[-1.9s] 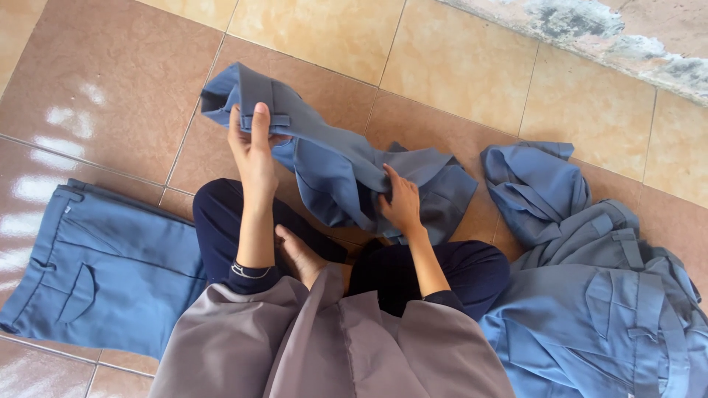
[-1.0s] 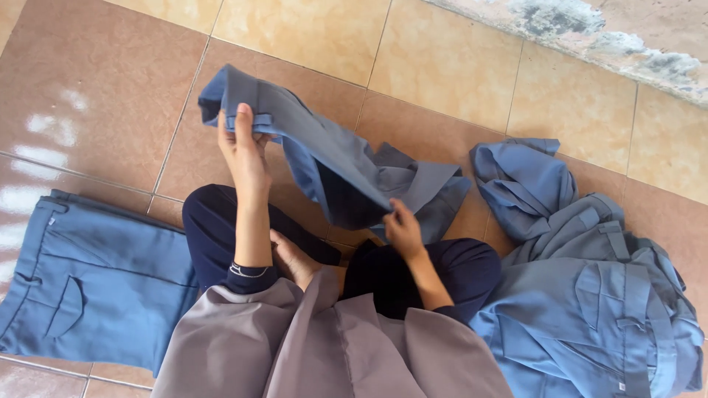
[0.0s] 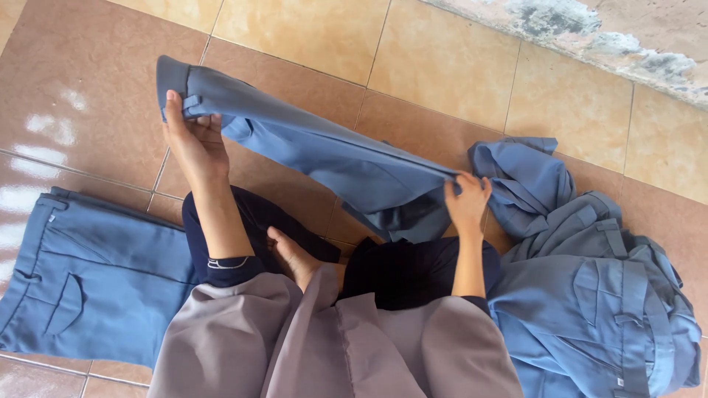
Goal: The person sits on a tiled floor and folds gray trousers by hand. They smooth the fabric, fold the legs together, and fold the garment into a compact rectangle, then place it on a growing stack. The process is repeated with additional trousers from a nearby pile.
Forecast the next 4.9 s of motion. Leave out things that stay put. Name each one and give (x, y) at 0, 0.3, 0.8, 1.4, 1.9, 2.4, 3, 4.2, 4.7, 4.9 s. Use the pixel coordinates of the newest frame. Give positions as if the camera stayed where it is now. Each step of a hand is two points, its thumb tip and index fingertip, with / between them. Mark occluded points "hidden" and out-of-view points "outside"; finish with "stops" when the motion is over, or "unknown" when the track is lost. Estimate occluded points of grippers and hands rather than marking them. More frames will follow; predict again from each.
blue-gray trousers: (337, 157) (350, 163) (431, 123) (352, 135) (352, 134) (350, 136) (345, 132) (295, 138) (353, 150) (359, 127)
left hand: (171, 92)/(187, 102) (201, 92)/(211, 105) (268, 26)/(263, 24) (239, 129)/(212, 135) (352, 206)/(355, 189) (342, 200)/(342, 191) (294, 115)/(295, 109) (215, 60)/(217, 54) (239, 95)/(243, 105) (272, 64)/(245, 39)
right hand: (447, 181)/(449, 184) (467, 181)/(472, 189) (603, 162)/(617, 156) (395, 203)/(395, 203) (400, 193)/(402, 193) (399, 192)/(402, 195) (385, 209)/(387, 207) (410, 221)/(407, 212) (514, 193)/(507, 183) (543, 167)/(536, 155)

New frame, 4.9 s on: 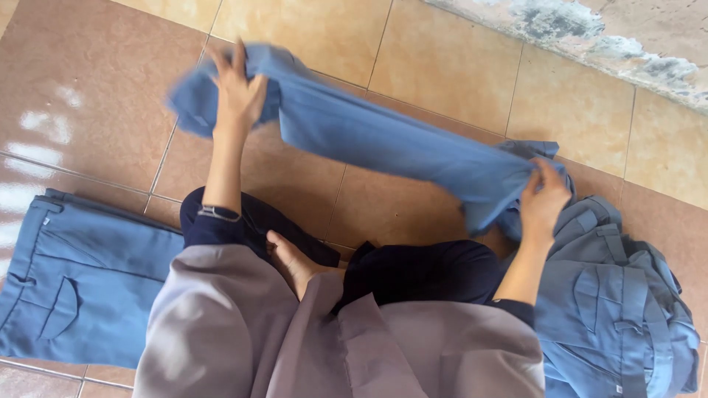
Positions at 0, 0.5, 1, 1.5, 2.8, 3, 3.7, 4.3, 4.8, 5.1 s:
blue-gray trousers: (354, 130) (322, 114) (325, 125) (324, 119) (286, 121) stops
left hand: (266, 66)/(238, 41) (247, 129)/(197, 121) (318, 187)/(308, 146) (298, 164)/(280, 135) (264, 168)/(246, 135) (264, 169)/(245, 135) (264, 168)/(244, 135) (264, 169)/(244, 135) (268, 176)/(246, 135) (272, 178)/(247, 136)
right hand: (540, 173)/(533, 161) (458, 193)/(457, 187) (427, 210)/(431, 202) (438, 205)/(470, 190) (438, 201)/(443, 209) (441, 197)/(451, 196) (447, 186)/(453, 183) (441, 191)/(453, 192) (433, 190)/(450, 190) (452, 170)/(464, 167)

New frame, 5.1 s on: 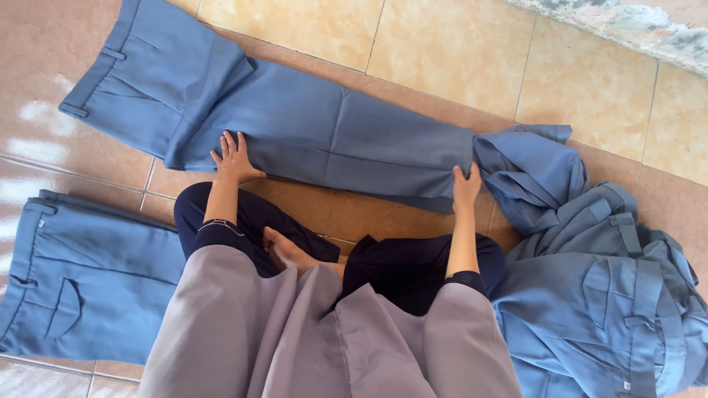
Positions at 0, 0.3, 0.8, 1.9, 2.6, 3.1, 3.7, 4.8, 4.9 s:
blue-gray trousers: (279, 117) (280, 120) (279, 119) (314, 130) (301, 124) (290, 126) (286, 124) (270, 119) (268, 119)
left hand: (267, 177)/(239, 133) (272, 180)/(243, 135) (270, 179)/(243, 136) (324, 196)/(332, 180) (352, 194)/(353, 196) (390, 202)/(384, 193) (379, 176)/(373, 169) (281, 157)/(275, 140) (282, 157)/(278, 139)
right hand: (456, 166)/(469, 162) (462, 168)/(474, 163) (441, 187)/(459, 187) (548, 190)/(544, 167) (464, 180)/(477, 163) (426, 178)/(433, 166) (387, 187)/(395, 168) (392, 180)/(408, 172) (394, 178)/(405, 171)

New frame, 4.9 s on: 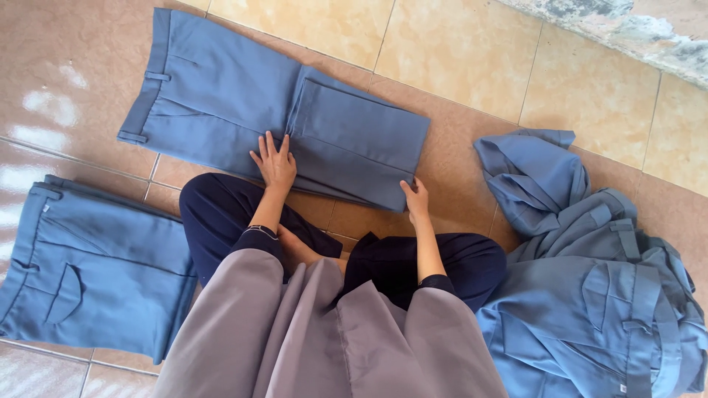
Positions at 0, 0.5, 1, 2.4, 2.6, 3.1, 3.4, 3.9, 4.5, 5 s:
blue-gray trousers: (277, 116) (303, 121) (393, 146) (361, 134) (362, 134) (361, 133) (355, 129) (336, 126) (334, 125) (355, 144)
left hand: (289, 155)/(286, 136) (310, 166)/(305, 145) (308, 158)/(289, 136) (309, 160)/(295, 138) (330, 159)/(326, 150) (383, 172)/(378, 170) (349, 156)/(346, 152) (260, 133)/(257, 127) (329, 208)/(325, 160) (293, 138)/(296, 114)
right hand: (399, 179)/(410, 173) (435, 182)/(438, 172) (513, 187)/(520, 176) (407, 184)/(409, 172) (403, 182)/(404, 169) (375, 189)/(382, 176) (393, 179)/(410, 168) (379, 191)/(393, 166) (383, 191)/(378, 183) (349, 207)/(354, 199)

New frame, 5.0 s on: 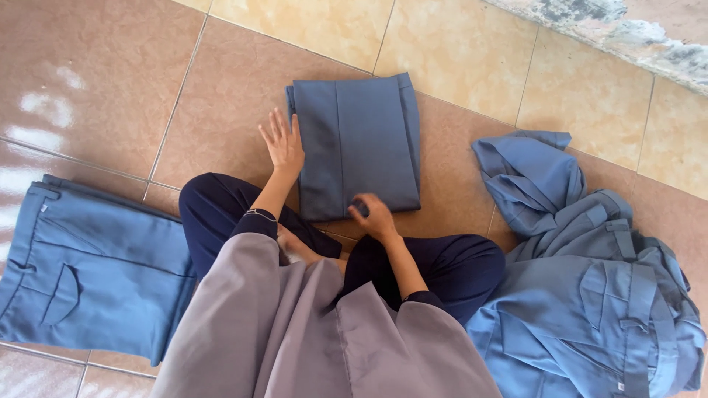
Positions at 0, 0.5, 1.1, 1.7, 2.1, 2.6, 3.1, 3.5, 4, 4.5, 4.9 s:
blue-gray trousers: (356, 146) (358, 144) (367, 129) (365, 132) (364, 134) (363, 136) (363, 135) (365, 137) (387, 142) (404, 135) (391, 141)
left hand: (295, 140)/(298, 116) (344, 221)/(347, 172) (318, 167)/(304, 141) (317, 165)/(298, 154) (320, 166)/(305, 160) (315, 171)/(294, 170) (305, 165)/(292, 162) (313, 169)/(296, 143) (359, 214)/(374, 172) (402, 202)/(402, 183) (366, 184)/(363, 183)
right hand: (351, 209)/(356, 201) (394, 192)/(414, 180) (389, 186)/(398, 181) (386, 186)/(389, 183) (385, 188)/(391, 186) (383, 196)/(390, 194) (394, 192)/(403, 190) (394, 190)/(417, 184) (414, 181)/(434, 156) (329, 165)/(338, 137) (373, 175)/(377, 163)

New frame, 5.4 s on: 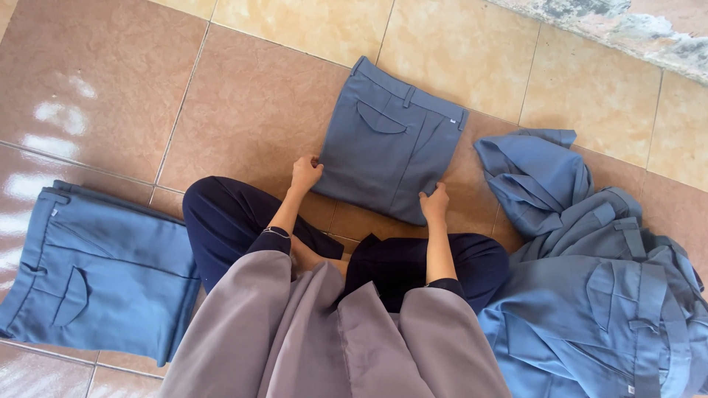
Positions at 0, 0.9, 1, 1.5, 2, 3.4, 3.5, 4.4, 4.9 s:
blue-gray trousers: (389, 142) (385, 142) (384, 141) (384, 142) (384, 144) (383, 144) (383, 144) (382, 147) (376, 153)
left hand: (322, 166)/(319, 160) (323, 153)/(316, 149) (322, 155)/(316, 151) (322, 157)/(315, 157) (313, 189)/(309, 182) (331, 180)/(315, 170) (331, 180)/(315, 169) (324, 183)/(310, 181) (323, 180)/(309, 176)
right hand: (422, 193)/(439, 185) (434, 187)/(439, 185) (434, 187)/(439, 185) (430, 194)/(432, 195) (428, 215)/(429, 212) (405, 198)/(423, 195) (403, 197)/(422, 192) (404, 199)/(421, 203) (408, 193)/(415, 196)

